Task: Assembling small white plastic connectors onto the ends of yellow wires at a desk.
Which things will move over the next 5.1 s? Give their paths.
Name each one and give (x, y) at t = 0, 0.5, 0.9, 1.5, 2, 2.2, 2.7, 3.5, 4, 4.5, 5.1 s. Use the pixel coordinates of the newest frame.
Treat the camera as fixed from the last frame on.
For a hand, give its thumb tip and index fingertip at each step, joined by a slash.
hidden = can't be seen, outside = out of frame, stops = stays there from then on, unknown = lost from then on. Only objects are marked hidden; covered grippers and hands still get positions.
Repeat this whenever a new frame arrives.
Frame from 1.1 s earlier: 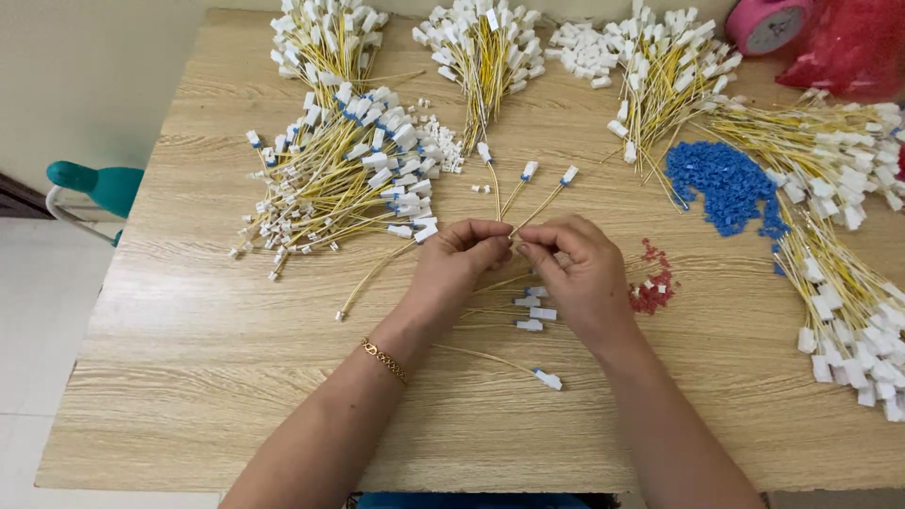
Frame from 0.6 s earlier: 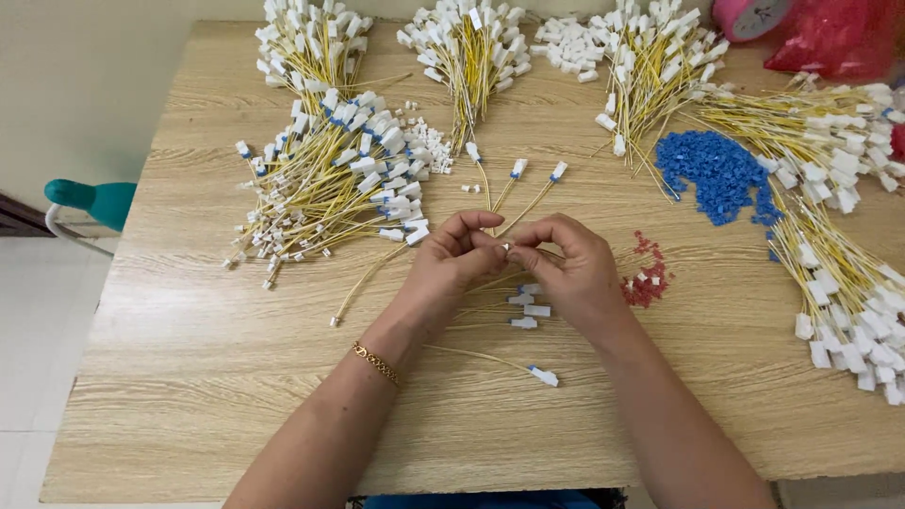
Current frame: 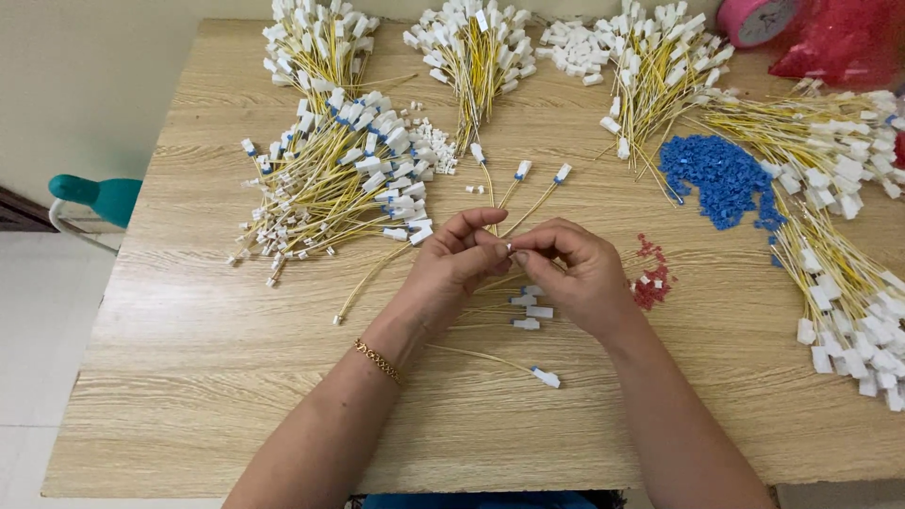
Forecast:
yellow wire with white and blue connector: (498, 279) (497, 279) (498, 283) (500, 300) stops
yellow wire with white and blue connector: (537, 204) (537, 204) (537, 204) (537, 204) (536, 205) (535, 203) (522, 226) (493, 265) (496, 273) stops
left hand: (499, 249)/(501, 215) (506, 256)/(512, 224) (498, 258)/(510, 235) (464, 259)/(472, 248) (501, 249)/(490, 232) (500, 243)/(491, 231) (498, 229)/(494, 222) (485, 224)/(485, 218) (489, 225)/(490, 208) (496, 231)/(498, 210) (500, 231)/(501, 202)
right hand: (520, 259)/(516, 249) (524, 260)/(520, 250) (545, 252)/(541, 242) (611, 311)/(614, 303) (608, 310)/(613, 309) (605, 309)/(616, 305) (565, 237)/(553, 227) (520, 239)/(514, 230) (523, 233)/(520, 223) (513, 241)/(514, 228) (518, 241)/(514, 231)

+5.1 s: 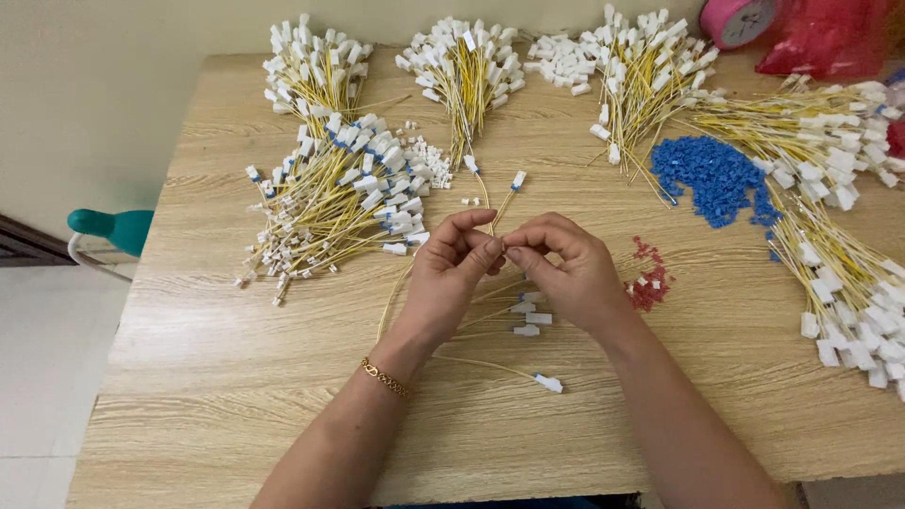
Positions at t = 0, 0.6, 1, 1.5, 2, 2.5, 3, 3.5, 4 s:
yellow wire with white and blue connector: (498, 286) (507, 297) (506, 318) (506, 318) (506, 318) hidden hidden hidden hidden
yellow wire with white and blue connector: (485, 192) (485, 192) (485, 192) (485, 192) (487, 183) (539, 222) (509, 272) stops
left hand: (496, 244)/(496, 217) (494, 277)/(500, 252) (454, 293)/(450, 279) (507, 271)/(485, 249) (483, 231)/(472, 229) (480, 234)/(483, 221) (493, 245)/(500, 235) (503, 250)/(501, 229) (503, 249)/(503, 218)
right hand: (513, 254)/(509, 244) (553, 276)/(548, 260) (612, 311)/(616, 302) (591, 298)/(602, 297) (545, 251)/(548, 252) (523, 256)/(516, 245) (522, 248)/(527, 238) (520, 251)/(517, 242) (520, 254)/(521, 247)

